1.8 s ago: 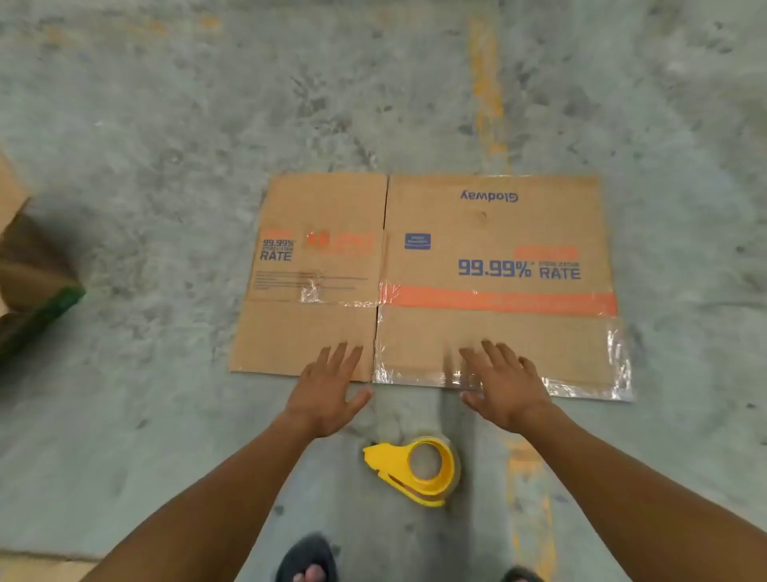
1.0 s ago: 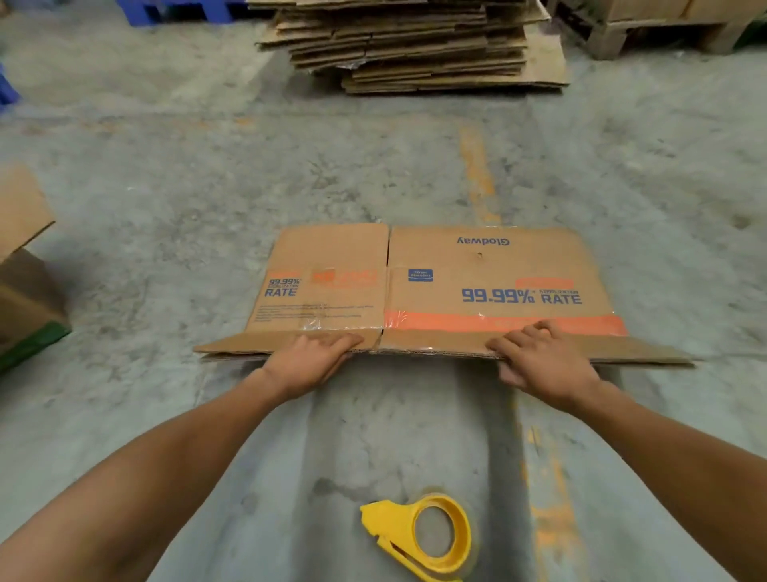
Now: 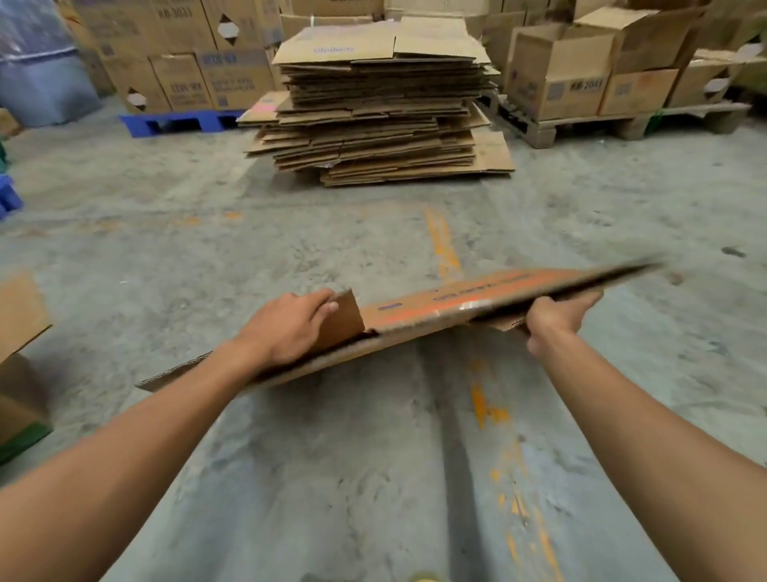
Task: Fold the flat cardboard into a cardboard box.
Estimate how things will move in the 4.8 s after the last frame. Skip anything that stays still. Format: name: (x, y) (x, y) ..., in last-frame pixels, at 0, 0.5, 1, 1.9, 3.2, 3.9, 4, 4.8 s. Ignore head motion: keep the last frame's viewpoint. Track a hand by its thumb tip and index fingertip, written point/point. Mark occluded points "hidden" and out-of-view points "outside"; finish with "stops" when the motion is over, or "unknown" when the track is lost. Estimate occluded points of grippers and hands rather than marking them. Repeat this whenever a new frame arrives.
brown cardboard box with orange stripe: (413, 318) (381, 290) (387, 329) (394, 316) (408, 331) (384, 331) (386, 332) (399, 342)
left hand: (336, 302)/(332, 309) (198, 159)/(193, 173) (223, 261)/(201, 205) (279, 221)/(274, 197) (324, 356)/(312, 316) (220, 370)/(273, 348) (237, 324)/(266, 317) (277, 299)/(275, 276)
right hand: (540, 305)/(595, 289) (535, 165)/(543, 146) (529, 200)/(520, 151) (536, 240)/(524, 178) (437, 190)/(436, 149) (404, 259)/(441, 269) (409, 242)/(447, 264) (496, 284)/(504, 258)

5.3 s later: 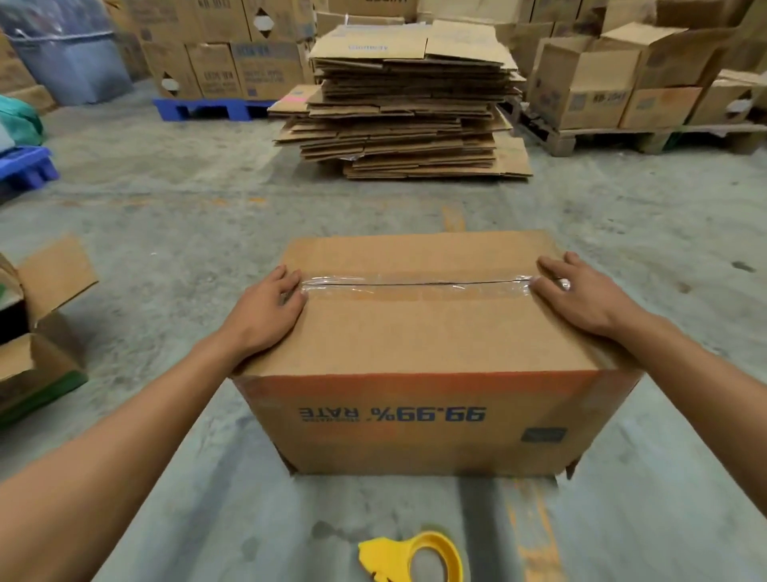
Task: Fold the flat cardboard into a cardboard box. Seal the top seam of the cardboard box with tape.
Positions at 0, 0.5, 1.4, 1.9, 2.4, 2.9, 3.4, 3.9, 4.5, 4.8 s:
brown cardboard box with orange stripe: (431, 354) (428, 370) (434, 374) stops
yellow tape dispenser: (415, 559) (415, 559) (408, 571) (406, 554) (359, 517) (494, 286) (525, 305) (523, 321) (470, 295) (387, 260)
left hand: (304, 290)/(298, 270) (310, 309)/(305, 286) (347, 321)/(334, 288) (347, 319)/(334, 292) (342, 315)/(337, 283) (370, 196)/(385, 265) (456, 247)/(462, 287) (442, 303)/(449, 310) (292, 279)/(301, 288) (238, 261)/(244, 264)
right hand: (530, 278)/(538, 259) (504, 298)/(511, 284) outside/(377, 539) (402, 581)/(371, 525) (345, 497)/(314, 487) (497, 222)/(454, 216) (525, 247)/(477, 235) (542, 262)/(482, 253) (458, 264)/(420, 258) (358, 233)/(336, 231)

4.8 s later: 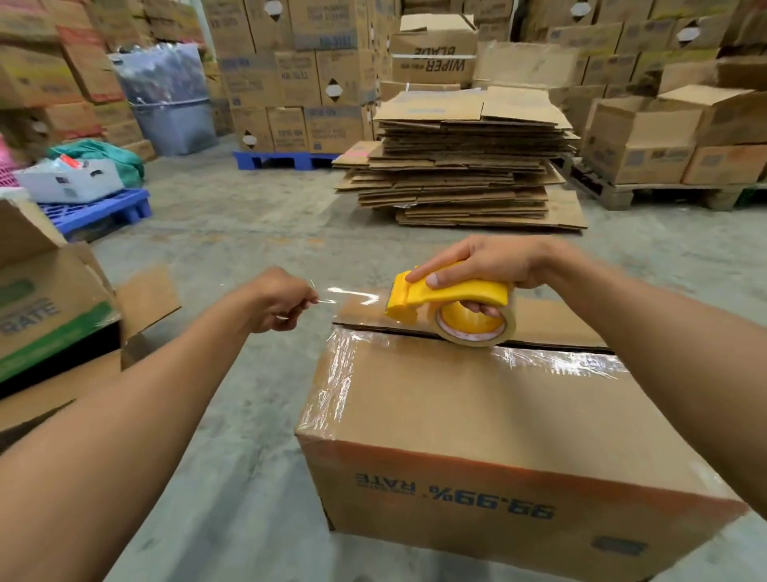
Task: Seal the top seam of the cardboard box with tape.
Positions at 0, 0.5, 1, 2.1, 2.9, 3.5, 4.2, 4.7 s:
brown cardboard box with orange stripe: (503, 432) (503, 432) (503, 432) (503, 432) (503, 432) (503, 432) (503, 432) (523, 433)
yellow tape dispenser: (455, 307) (439, 331) (436, 329) (435, 328) (426, 330) (432, 328) (436, 331) (510, 343)
left hand: (313, 298)/(319, 301) (309, 340)/(316, 345) (317, 353)/(323, 357) (330, 344)/(333, 355) (284, 335)/(283, 327) (358, 354)/(323, 319) (392, 368)/(362, 316) (396, 370)/(372, 324)
right hand: (430, 281)/(408, 277) (411, 312)/(391, 311) (405, 314)/(387, 312) (406, 314)/(387, 313) (395, 321)/(383, 317) (403, 315)/(385, 313) (406, 316)/(387, 313) (480, 337)/(454, 330)

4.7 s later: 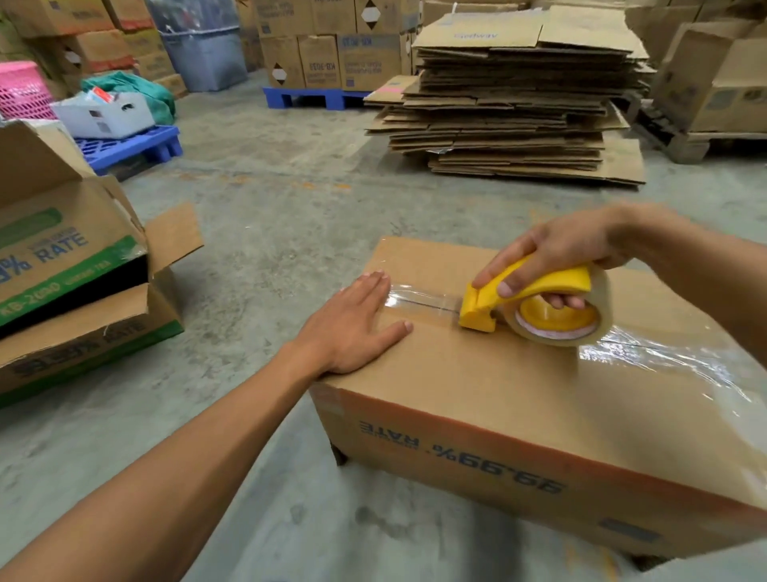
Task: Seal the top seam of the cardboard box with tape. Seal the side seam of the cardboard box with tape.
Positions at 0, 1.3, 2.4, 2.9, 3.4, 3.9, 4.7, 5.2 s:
brown cardboard box with orange stripe: (539, 396) (540, 392) (548, 379) stops
yellow tape dispenser: (537, 300) (619, 321) outside outside outside outside outside outside
left hand: (408, 321)/(388, 272) (555, 360)/(521, 298) (724, 397)/(697, 316) (746, 400)/(698, 325) outside/(742, 327) outside outside outside
right hand: (504, 292)/(475, 283) (577, 313)/(543, 303) outside/(760, 341) outside outside outside outside outside

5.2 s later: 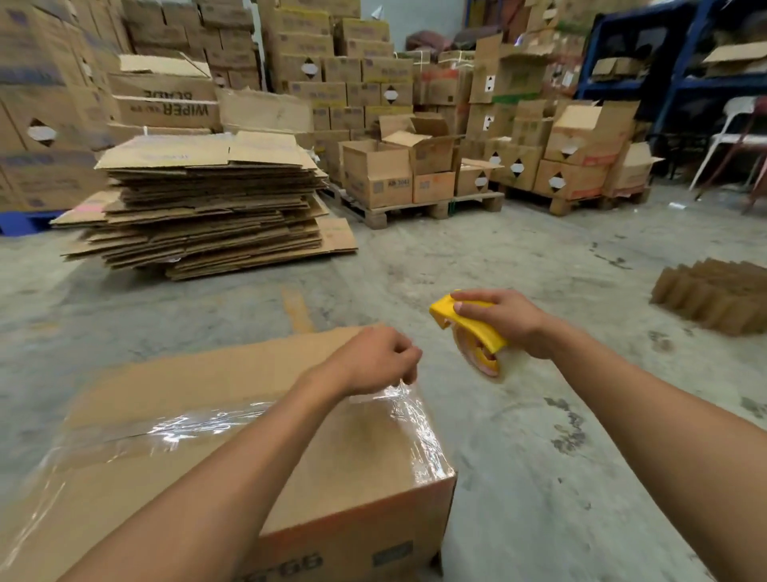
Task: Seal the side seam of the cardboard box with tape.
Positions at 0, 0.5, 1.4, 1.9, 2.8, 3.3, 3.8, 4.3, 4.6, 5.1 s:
yellow tape dispenser: (471, 332) (348, 328) (370, 358) (410, 399) (405, 374) (393, 374) stops
left hand: (416, 351)/(412, 380) (251, 266)/(277, 334) (306, 353)/(308, 353) (238, 374)/(243, 377) (368, 307)/(368, 312) (369, 309)/(369, 313) (369, 317)/(371, 322) (370, 330)/(379, 325) (356, 311)/(346, 307) (371, 291)/(385, 304)
right hand: (456, 308)/(451, 299) (352, 277)/(318, 271) (361, 319)/(333, 316) (393, 368)/(364, 360) (380, 333)/(380, 323) (370, 335)/(374, 324) stops

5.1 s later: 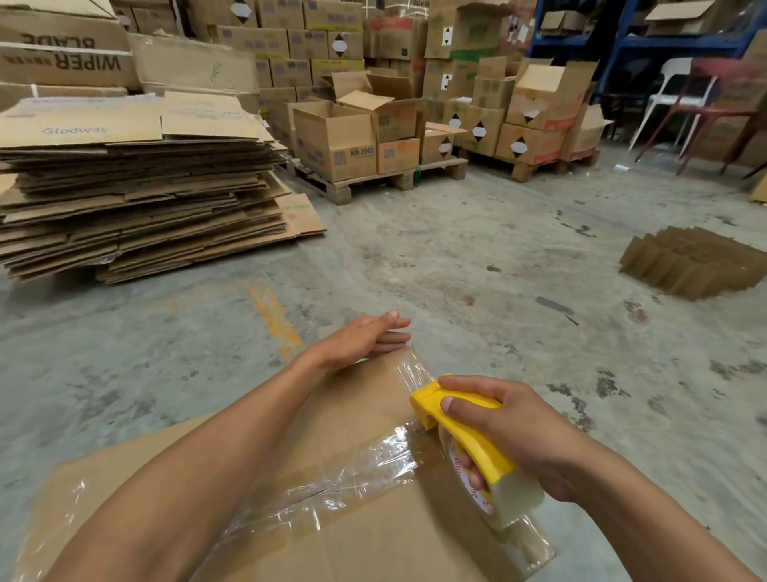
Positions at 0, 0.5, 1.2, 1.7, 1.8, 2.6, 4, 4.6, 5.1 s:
yellow tape dispenser: (475, 451) (479, 454) outside outside outside outside outside outside outside
left hand: (396, 315)/(407, 324) (403, 335)/(424, 330) (400, 391)/(428, 378) (473, 466)/(499, 443) (468, 463)/(500, 446) (483, 481)/(499, 442) (531, 576)/(546, 463) (556, 529)/(543, 501) (551, 500)/(527, 523)
right hand: (442, 394)/(432, 374) (449, 399)/(442, 380) (517, 520)/(493, 485) (538, 555)/(516, 539) (538, 555)/(525, 556) outside outside outside outside

